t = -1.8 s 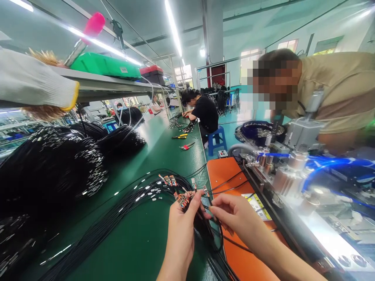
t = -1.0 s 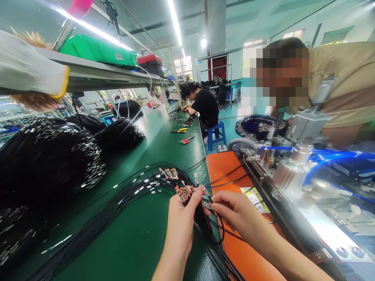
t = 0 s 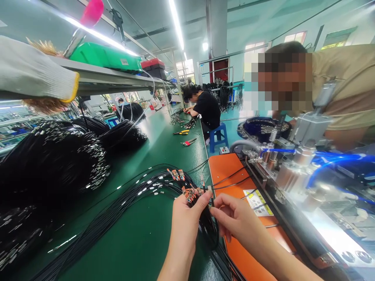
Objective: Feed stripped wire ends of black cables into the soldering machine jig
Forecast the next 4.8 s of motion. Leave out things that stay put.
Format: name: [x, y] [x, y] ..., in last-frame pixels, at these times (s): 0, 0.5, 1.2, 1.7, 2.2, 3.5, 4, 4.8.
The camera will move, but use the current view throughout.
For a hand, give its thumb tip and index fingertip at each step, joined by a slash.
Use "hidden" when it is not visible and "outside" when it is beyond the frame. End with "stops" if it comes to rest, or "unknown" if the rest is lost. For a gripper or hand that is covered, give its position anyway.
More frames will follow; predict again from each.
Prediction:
bundle of black cables with metal connectors: [202, 211] [204, 213] [205, 213] [203, 214] [205, 215] [204, 219] [209, 218] [214, 208]
left hand: [210, 191]/[208, 201] [215, 196]/[209, 194] [210, 191]/[210, 194] [204, 188]/[207, 202] [208, 190]/[208, 205] [201, 185]/[203, 201] [202, 186]/[204, 202] [220, 194]/[218, 197]
right hand: [209, 209]/[216, 214] [208, 204]/[211, 213] [211, 200]/[212, 214] [210, 206]/[211, 220] [211, 200]/[211, 212] [211, 207]/[214, 219] [212, 205]/[215, 217] [213, 198]/[206, 198]

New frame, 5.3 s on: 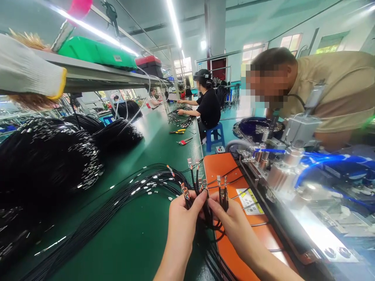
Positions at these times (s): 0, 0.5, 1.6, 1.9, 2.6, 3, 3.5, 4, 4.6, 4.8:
bundle of black cables with metal connectors: [207, 211] [208, 213] [201, 211] [201, 212] [214, 208] stops
left hand: [208, 191]/[205, 206] [207, 191]/[205, 206] [194, 186]/[193, 195] [191, 186]/[188, 198] [205, 195]/[195, 182] [200, 193]/[200, 192] [197, 189]/[198, 191] [190, 185]/[193, 199] [200, 190]/[201, 200] [205, 192]/[204, 200]
right hand: [206, 196]/[207, 209] [203, 201]/[207, 214] [204, 202]/[203, 212] [203, 203]/[203, 220] [199, 205]/[197, 210] [203, 202]/[205, 215] [203, 202]/[207, 216] [202, 203]/[213, 222] [195, 222]/[194, 208] [195, 220]/[193, 213]

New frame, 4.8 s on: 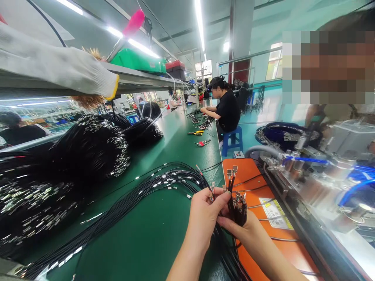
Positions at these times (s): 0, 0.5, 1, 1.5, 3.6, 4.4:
bundle of black cables with metal connectors: [236, 212] [240, 206] [235, 209] [235, 209] [206, 165] [206, 165]
bunch of black cables with stripped ends: hidden [215, 225] [210, 214] [210, 218] hidden outside
left hand: [231, 191]/[228, 199] [228, 199]/[227, 190] [212, 183]/[213, 193] [214, 182]/[207, 199] [236, 182]/[232, 171] outside
right hand: [217, 217]/[215, 210] [225, 204]/[228, 218] [221, 212]/[225, 227] [221, 212]/[225, 227] [245, 244]/[243, 224] outside

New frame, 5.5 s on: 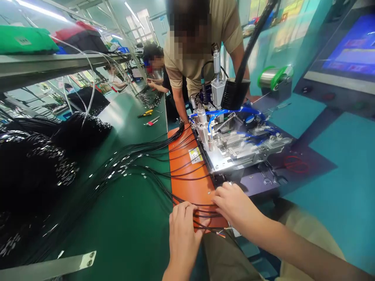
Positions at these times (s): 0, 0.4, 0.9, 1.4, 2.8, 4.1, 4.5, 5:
bunch of black cables with stripped ends: [196, 219] [185, 219] [189, 198] [193, 197] stops
single black cable: [196, 205] [195, 193] [188, 179] stops
left hand: [201, 219]/[198, 211] [221, 229]/[218, 226] [227, 197]/[235, 198] [226, 187]/[225, 199] [224, 183]/[227, 188] [221, 185]/[222, 192] [220, 188]/[224, 191] [220, 188]/[224, 191]
right hand: [216, 205]/[217, 208] [230, 198]/[229, 207] [234, 187]/[232, 193] [232, 181]/[231, 188] [226, 184]/[224, 185] [223, 186]/[220, 188] [225, 183]/[226, 188] [225, 180]/[224, 188]

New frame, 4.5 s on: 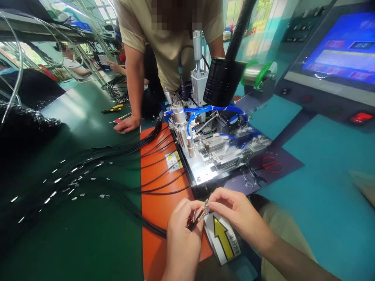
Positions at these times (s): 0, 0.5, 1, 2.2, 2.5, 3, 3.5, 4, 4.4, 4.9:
bunch of black cables with stripped ends: [166, 233] [167, 232] [163, 222] [160, 222] [158, 222] [159, 222] [157, 222] [159, 221] [159, 217] [157, 219]
left hand: [204, 210]/[208, 213] [203, 210]/[209, 214] [205, 202]/[208, 199] [191, 207]/[216, 194] [192, 207]/[215, 196] [193, 208]/[214, 195] [194, 207]/[216, 194] [190, 209]/[201, 198] [191, 206]/[202, 205] [192, 206]/[199, 206]
right hand: [210, 203]/[211, 211] [210, 199]/[209, 211] [223, 190]/[218, 198] [220, 190]/[221, 198] [220, 192]/[219, 198] [220, 192]/[219, 200] [219, 191]/[221, 197] [218, 192]/[222, 199] [217, 192]/[222, 198] [222, 186]/[224, 195]

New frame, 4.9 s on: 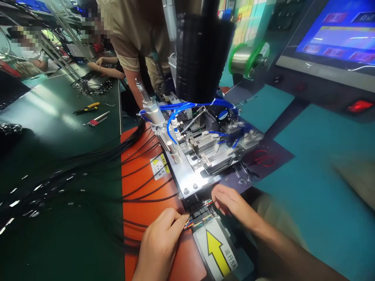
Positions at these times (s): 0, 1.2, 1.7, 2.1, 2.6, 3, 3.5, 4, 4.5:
bunch of black cables with stripped ends: [138, 248] [153, 261] [143, 250] [147, 251] [145, 255] [144, 259] [143, 263] [144, 265] [144, 269]
single black cable: [139, 225] [150, 218] stops
left hand: [181, 223]/[190, 220] [203, 239]/[216, 233] [195, 225]/[202, 202] [202, 228]/[213, 225] [200, 220]/[202, 235] [199, 224]/[205, 227] [204, 224]/[201, 233] [198, 225]/[201, 221] [196, 222]/[203, 233]
right hand: [214, 194]/[216, 203] [219, 229]/[225, 246] [214, 219]/[221, 236] [211, 211]/[217, 228] [208, 213]/[206, 222] [206, 217]/[206, 230] [206, 218]/[206, 219] [212, 203]/[208, 215] [202, 217]/[204, 230]

